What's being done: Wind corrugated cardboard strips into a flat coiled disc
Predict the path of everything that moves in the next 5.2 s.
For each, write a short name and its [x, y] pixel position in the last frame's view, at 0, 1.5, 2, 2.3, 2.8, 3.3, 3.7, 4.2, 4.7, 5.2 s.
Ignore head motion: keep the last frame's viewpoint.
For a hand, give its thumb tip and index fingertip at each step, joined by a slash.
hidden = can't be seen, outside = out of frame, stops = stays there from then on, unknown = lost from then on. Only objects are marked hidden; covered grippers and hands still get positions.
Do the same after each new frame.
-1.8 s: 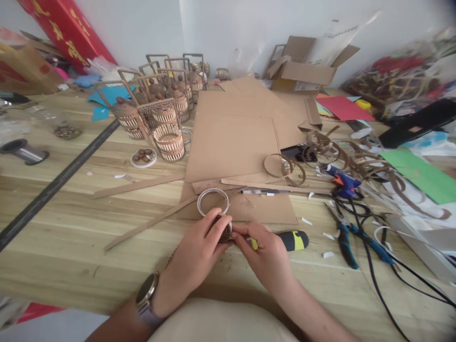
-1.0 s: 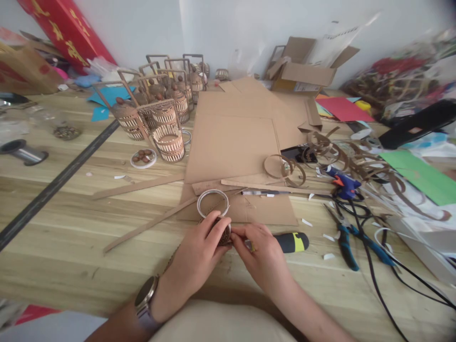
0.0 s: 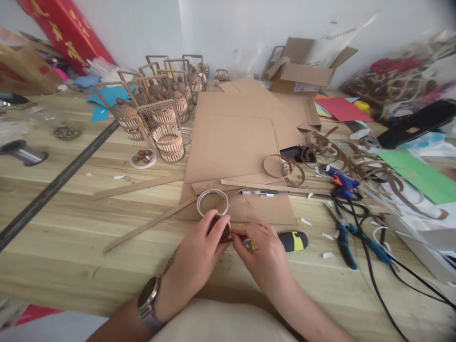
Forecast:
coiled corrugated cardboard disc: [222, 230] [219, 228] [223, 232] [224, 235] [227, 243] [231, 290] [206, 274] [237, 253] [233, 229] [230, 238]
long corrugated cardboard strip: [150, 224] [150, 224] [150, 224] [150, 224] [150, 224] [145, 228] [221, 196] [278, 242] [283, 237] [276, 246]
left hand: [221, 235]/[228, 218] [222, 237]/[223, 211] [225, 241]/[229, 216] [225, 243]/[232, 218] [232, 252]/[237, 226] [239, 314]/[252, 272] [214, 296]/[222, 254] [242, 276]/[246, 237] [230, 226]/[242, 223] [231, 238]/[237, 238]
right hand: [237, 231]/[231, 237] [252, 237]/[250, 237] [241, 237]/[239, 241] [240, 238]/[240, 244] [238, 239]/[250, 246] [181, 216]/[178, 214] [207, 194]/[203, 198] [260, 232]/[247, 213] [262, 221]/[250, 211] [243, 243]/[236, 231]

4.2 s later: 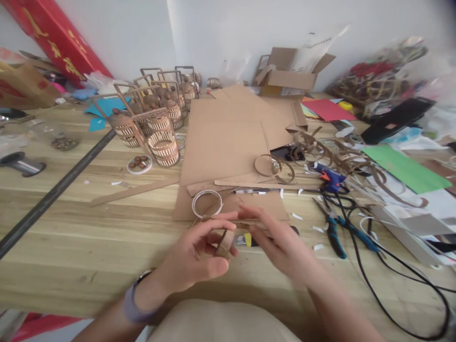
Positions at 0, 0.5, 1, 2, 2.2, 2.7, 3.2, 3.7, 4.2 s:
coiled corrugated cardboard disc: [227, 243] [225, 225] [222, 233] [216, 238] [216, 239] [218, 227] [217, 237] [219, 233] [219, 240]
long corrugated cardboard strip: [260, 229] [264, 224] [258, 233] [257, 248] [254, 248] [242, 226] [237, 219] [245, 219] [238, 220]
left hand: [230, 263]/[235, 230] [221, 222]/[234, 219] [223, 234]/[230, 234] [226, 238]/[227, 236] [221, 236]/[223, 233] [221, 236]/[221, 212] [224, 260]/[225, 212] [229, 251]/[222, 205] [222, 260]/[225, 209]
right hand: [250, 226]/[237, 209] [252, 216]/[240, 207] [234, 236]/[227, 226] [226, 244]/[222, 235] [225, 245]/[222, 234] [236, 237]/[228, 229] [238, 241]/[228, 233] [242, 236]/[229, 229] [240, 235]/[227, 226]

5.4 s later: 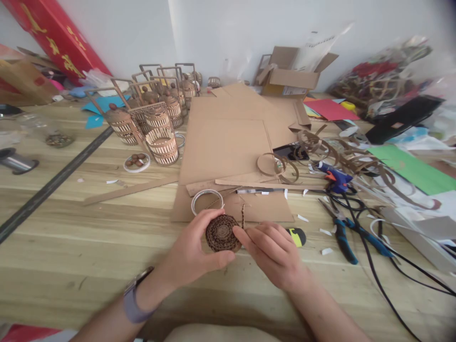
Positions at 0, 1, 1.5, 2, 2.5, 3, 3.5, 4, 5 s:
coiled corrugated cardboard disc: [224, 234] [195, 210] [205, 248] [210, 255] [208, 245] [212, 250] [216, 254] [216, 261] [219, 249]
long corrugated cardboard strip: [243, 219] [208, 200] [229, 261] [236, 274] [230, 254] [238, 259] [247, 270] [249, 284] [247, 269]
thin white tape roll: [207, 204] [207, 204] [215, 203] [217, 215] [208, 204] [213, 211] [218, 213] [222, 219] [234, 210]
left hand: [234, 255]/[226, 211] [206, 221]/[202, 196] [204, 263]/[219, 236] [208, 269]/[226, 248] [207, 254]/[220, 231] [211, 260]/[222, 240] [216, 266]/[230, 242] [215, 282]/[231, 249] [227, 271]/[231, 235]
right hand: [246, 238]/[230, 236] [240, 216]/[232, 214] [227, 214]/[221, 213] [234, 220]/[233, 201] [256, 209]/[248, 204] [242, 218]/[231, 222] [246, 214]/[241, 218] [244, 213]/[241, 219] [253, 218]/[252, 211]

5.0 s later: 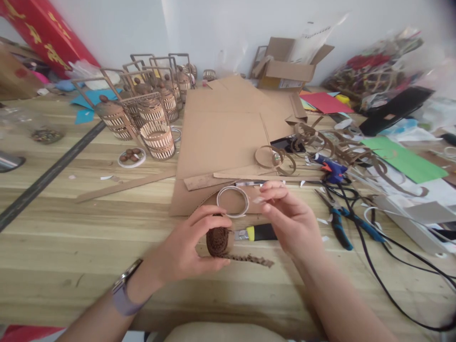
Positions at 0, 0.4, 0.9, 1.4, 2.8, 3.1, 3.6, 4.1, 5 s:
coiled corrugated cardboard disc: [219, 240] [221, 240] [221, 240] [221, 243] [222, 246] [228, 256] [228, 252] [221, 237] [217, 226]
long corrugated cardboard strip: [248, 258] [247, 253] [249, 255] [250, 258] [256, 288] [262, 302] [264, 296] [255, 271] [247, 254]
small white piece of tape: [259, 199] [239, 229] [236, 227] [235, 224] [235, 232] [242, 251] [237, 237] [229, 228] [226, 219]
left hand: [228, 262]/[232, 226] [230, 259]/[234, 228] [230, 259]/[234, 231] [231, 261]/[234, 232] [228, 263]/[234, 253] [230, 262]/[240, 261] [230, 264]/[239, 228] [224, 247]/[229, 217] [214, 232]/[225, 210]
right hand: [254, 208]/[253, 201] [240, 227]/[242, 222] [235, 229]/[238, 221] [232, 230]/[237, 222] [232, 239]/[234, 227] [233, 237]/[232, 216] [235, 237]/[230, 214] [240, 248]/[230, 220] [235, 224]/[229, 227]

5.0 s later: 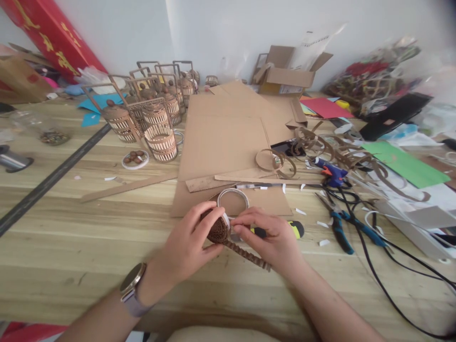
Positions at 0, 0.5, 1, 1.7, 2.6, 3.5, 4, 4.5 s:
coiled corrugated cardboard disc: [217, 227] [217, 229] [216, 230] [217, 231] [218, 231] [220, 234] [227, 246] [225, 242]
long corrugated cardboard strip: [247, 255] [242, 260] [242, 262] [241, 261] [246, 261] [248, 261] [255, 284] [255, 278]
small white piece of tape: [226, 220] [225, 220] [224, 220] [224, 221] [225, 220] [230, 221] [294, 183] [317, 192]
left hand: [214, 233]/[226, 211] [215, 232]/[225, 213] [214, 234]/[225, 213] [214, 235]/[225, 214] [213, 236]/[224, 212] [216, 240]/[228, 215] [225, 252]/[240, 224] [223, 248]/[235, 220]
right hand: [235, 225]/[229, 228] [232, 224]/[228, 229] [232, 224]/[226, 228] [232, 224]/[226, 230] [234, 222]/[228, 227] [242, 217]/[238, 225] [302, 186]/[301, 183] [308, 182]/[300, 182]

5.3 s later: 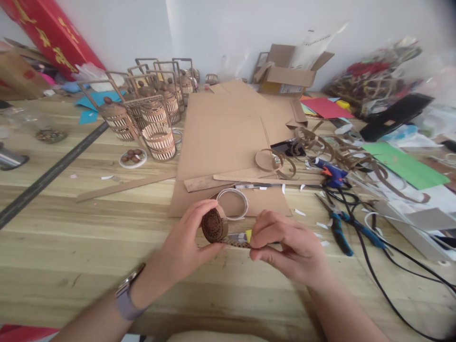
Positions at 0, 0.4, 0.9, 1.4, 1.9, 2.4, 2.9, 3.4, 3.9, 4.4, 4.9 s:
coiled corrugated cardboard disc: [214, 225] [222, 234] [227, 248] [231, 254] [229, 244] [211, 225] [218, 253] [219, 250] [216, 237] [222, 245] [222, 246]
thin white tape roll: [232, 203] [232, 203] [232, 203] [232, 203] [232, 203] [232, 203] [222, 212] [223, 210] [209, 200] [214, 204] [214, 204]
left hand: [216, 237]/[218, 204] [222, 247]/[229, 212] [225, 251]/[238, 233] [224, 254]/[243, 241] [236, 285]/[236, 219] [223, 249]/[219, 208] [220, 279]/[233, 235] [222, 277]/[231, 232] [220, 254]/[224, 219] [221, 259]/[229, 226] [222, 258]/[229, 227]
right hand: [251, 253]/[251, 252] [246, 234]/[247, 237] [236, 243]/[247, 239] [241, 263]/[221, 221] [227, 258]/[220, 201] [233, 216]/[231, 211] [235, 221]/[227, 218] [239, 213]/[238, 200] [260, 205]/[253, 199] [237, 216]/[229, 216] [237, 214]/[232, 214]

